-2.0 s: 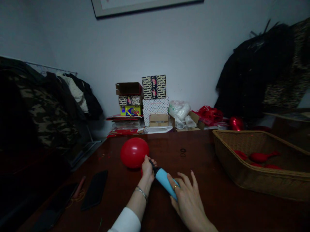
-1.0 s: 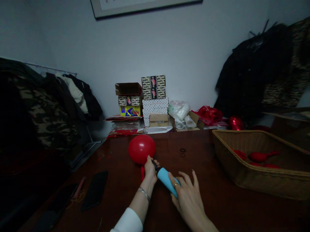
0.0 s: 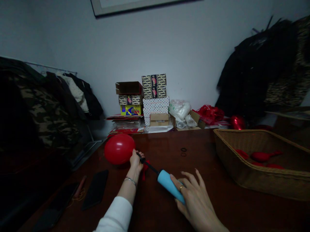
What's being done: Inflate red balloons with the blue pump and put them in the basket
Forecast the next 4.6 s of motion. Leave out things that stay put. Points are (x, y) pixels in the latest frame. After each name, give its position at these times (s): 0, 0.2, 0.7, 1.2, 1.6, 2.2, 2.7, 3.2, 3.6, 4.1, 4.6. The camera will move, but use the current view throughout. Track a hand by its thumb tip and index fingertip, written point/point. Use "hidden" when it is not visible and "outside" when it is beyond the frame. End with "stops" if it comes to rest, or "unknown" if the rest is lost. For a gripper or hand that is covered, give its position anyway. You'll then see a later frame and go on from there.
inflated red balloon: (120, 149) (128, 149) (139, 151) (138, 151) (130, 152) (134, 151) (136, 153) (139, 152) (146, 150) (174, 148) (186, 165)
blue balloon pump: (170, 184) (168, 184) (168, 183) (168, 183) (170, 182) (199, 166) (202, 168) (201, 168) (206, 179) stops
left hand: (135, 148)/(137, 152) (140, 152)/(142, 156) (150, 156)/(152, 160) (150, 157)/(150, 159) (143, 156)/(142, 157) (145, 160)/(145, 162) (149, 162)/(149, 165) (150, 162)/(150, 166) (154, 159)/(154, 164) (174, 167)/(172, 176) (170, 177)/(167, 186)
right hand: (181, 197)/(170, 176) (179, 196)/(170, 176) (177, 193)/(170, 174) (177, 193)/(169, 175) (181, 193)/(172, 174) (201, 173)/(203, 162) (204, 175)/(207, 166) (202, 172)/(205, 162) (189, 166)/(195, 153) (177, 173)/(177, 158) (173, 176)/(170, 164)

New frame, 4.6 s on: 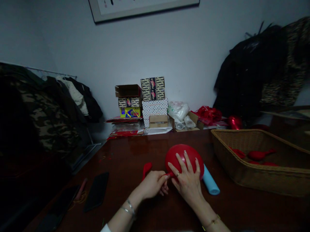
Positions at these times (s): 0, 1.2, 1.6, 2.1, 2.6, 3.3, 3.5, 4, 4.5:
inflated red balloon: (185, 164) (167, 159) (159, 171) (152, 184) (150, 184) (145, 183) (146, 184) (148, 185) (147, 187)
black elastic band: hidden hidden hidden hidden hidden hidden hidden (165, 166) (152, 173)
left hand: (170, 176)/(167, 185) (152, 172)/(156, 163) (156, 176)/(161, 168) (153, 181)/(159, 173) (148, 178)/(154, 173) (138, 172)/(143, 167) (140, 174)/(146, 169) (146, 176)/(150, 169) (147, 178)/(154, 170)
right hand: (173, 175)/(169, 163) (171, 174)/(173, 163) (159, 186)/(165, 164) (158, 203)/(159, 170) (175, 174)/(172, 167) (168, 180)/(163, 175) (169, 180)/(166, 180) (167, 168)/(166, 169) (156, 176)/(155, 177)

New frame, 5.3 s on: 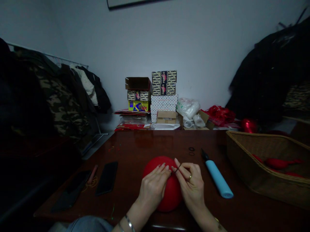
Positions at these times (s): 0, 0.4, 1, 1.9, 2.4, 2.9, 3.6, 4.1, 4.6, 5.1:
inflated red balloon: (163, 184) (163, 182) (167, 177) (167, 182) (170, 183) (168, 181) (163, 190) (166, 183) stops
black elastic band: (177, 169) (173, 175) (170, 177) (165, 175) (164, 173) (167, 176) (162, 180) (163, 173) (166, 176) (167, 178)
left hand: (164, 178)/(172, 171) (163, 174)/(166, 171) (167, 183)/(170, 181) (160, 173)/(166, 173) (159, 174)/(161, 174) (166, 180)/(166, 177) (157, 175)/(157, 185) (168, 178)/(167, 163) (165, 176)/(172, 175) (165, 178)/(170, 181)
right hand: (176, 171)/(175, 160) (167, 176)/(169, 157) (166, 178)/(162, 178) (170, 178)/(163, 182) (171, 174)/(166, 173) (170, 176)/(165, 175) (169, 177)/(165, 174) (172, 176)/(166, 171) (168, 180)/(162, 179) (174, 178)/(164, 169)

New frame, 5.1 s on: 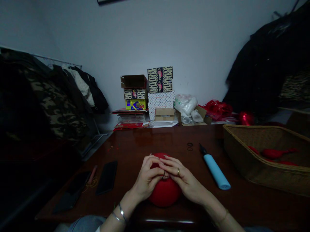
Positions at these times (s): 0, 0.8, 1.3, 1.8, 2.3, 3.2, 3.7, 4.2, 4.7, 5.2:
inflated red balloon: (164, 180) (165, 185) (165, 188) (168, 189) (168, 187) (163, 183) stops
black elastic band: (164, 174) (163, 175) (163, 176) (170, 169) (171, 169) (163, 183) (162, 184) (161, 185) (160, 185) (162, 180)
left hand: (162, 174)/(167, 177) (162, 176)/(164, 181) (155, 165)/(157, 168) (160, 174)/(165, 175) (159, 171)/(163, 171) (161, 184)/(164, 183) (160, 189)/(164, 190) (161, 189)/(162, 188) (160, 187)/(162, 186) (158, 178)/(157, 180)
right hand: (170, 174)/(160, 165) (169, 174)/(163, 174) (172, 186)/(167, 190) (174, 175)/(168, 164) (166, 172)/(169, 157) (164, 184)/(162, 185) (160, 189)/(158, 190) (163, 190)/(162, 192) (163, 190)/(161, 192) (165, 181)/(163, 182)

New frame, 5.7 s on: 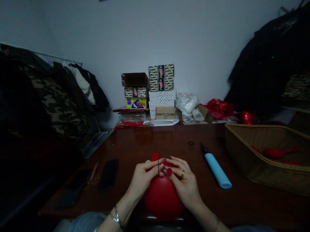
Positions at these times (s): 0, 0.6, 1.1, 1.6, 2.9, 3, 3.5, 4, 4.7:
inflated red balloon: (163, 190) (163, 188) (164, 188) (164, 189) (169, 184) (169, 185) (165, 174) (162, 168) (164, 166)
black elastic band: (159, 168) (163, 167) (168, 166) (168, 167) (167, 169) (166, 168) (167, 169) hidden hidden
left hand: (160, 167)/(163, 161) (162, 170)/(167, 168) (164, 173)/(170, 165) (164, 174)/(169, 171) (161, 168)/(163, 170) (160, 166)/(161, 168) (162, 170)/(164, 171) (160, 174)/(166, 170) (165, 176)/(171, 174)
right hand: (168, 172)/(164, 170) (166, 177)/(162, 168) (170, 171)/(165, 169) (171, 172)/(163, 168) (173, 170)/(169, 171) (174, 169)/(172, 168) (171, 172)/(167, 168) (165, 181)/(168, 155) (168, 181)/(171, 154)

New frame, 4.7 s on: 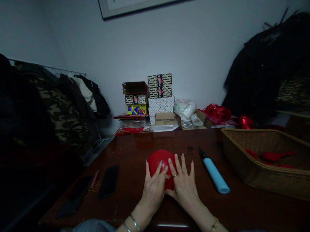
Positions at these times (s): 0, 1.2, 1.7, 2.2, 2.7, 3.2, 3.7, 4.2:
inflated red balloon: (162, 171) (194, 156) (230, 143) (266, 138) (295, 134) (307, 137) (298, 154) (298, 154)
left hand: (164, 180)/(169, 179) (192, 167)/(201, 167) (226, 158)/(235, 159) (253, 154)/(269, 154) (278, 147)/(293, 147) (299, 153)/(296, 140) (227, 152)/(222, 138) (178, 156)/(175, 145)
right hand: (167, 186)/(169, 159) (191, 174)/(201, 151) (219, 164)/(235, 141) (249, 160)/(273, 139) (271, 155)/(303, 133) (276, 159)/(306, 137) (237, 158)/(255, 139) (196, 162)/(202, 145)

